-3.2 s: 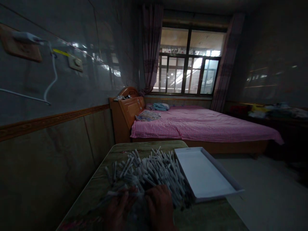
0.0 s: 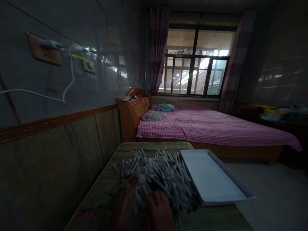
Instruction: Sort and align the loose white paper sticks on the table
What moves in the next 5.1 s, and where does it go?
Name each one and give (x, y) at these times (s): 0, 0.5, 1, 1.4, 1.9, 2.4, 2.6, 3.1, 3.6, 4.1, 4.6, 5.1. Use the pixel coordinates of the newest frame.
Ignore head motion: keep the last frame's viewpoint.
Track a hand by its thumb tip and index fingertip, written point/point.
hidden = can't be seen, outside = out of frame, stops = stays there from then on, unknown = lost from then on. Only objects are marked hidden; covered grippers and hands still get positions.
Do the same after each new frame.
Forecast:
white paper stick: hidden hidden hidden hidden hidden (126, 188) (134, 192) stops
right hand: (146, 206)/(142, 198) (132, 217)/(131, 213) (127, 220)/(127, 220) (129, 219)/(130, 219) (131, 214)/(131, 215) (143, 205)/(143, 203) (150, 202)/(149, 206) (154, 198)/(152, 200) (156, 196)/(154, 193) (157, 195)/(155, 196) (157, 196)/(154, 194) (157, 195)/(154, 193)

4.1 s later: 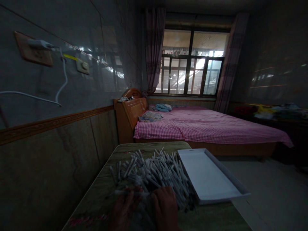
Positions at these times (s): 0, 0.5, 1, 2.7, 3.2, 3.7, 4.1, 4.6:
white paper stick: (130, 193) (131, 192) (132, 192) hidden (132, 201) (133, 205) hidden hidden
right hand: (154, 195)/(152, 197) (154, 197)/(151, 195) (154, 195)/(151, 194) (159, 192)/(155, 189) (139, 204)/(134, 213) (132, 211)/(134, 229) (148, 209)/(143, 195) (127, 219)/(129, 223)

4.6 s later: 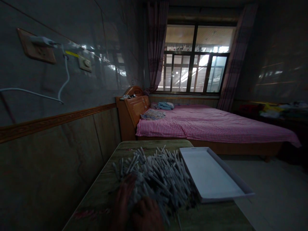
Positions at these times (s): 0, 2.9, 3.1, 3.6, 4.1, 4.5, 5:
right hand: (129, 214)/(131, 218) (151, 196)/(150, 195) (153, 194)/(151, 199) (153, 195)/(151, 196) stops

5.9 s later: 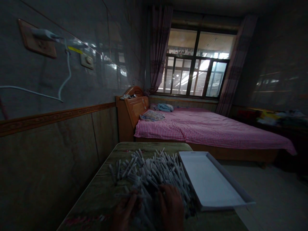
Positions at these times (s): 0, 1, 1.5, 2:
white paper stick: (135, 196) (135, 196) (121, 189) hidden
left hand: (140, 196)/(134, 194) (141, 197)/(138, 196) (126, 187)/(124, 188) (138, 193)/(133, 184)
right hand: (161, 192)/(157, 189) (155, 197)/(152, 202) (181, 180)/(178, 183) (173, 184)/(172, 188)

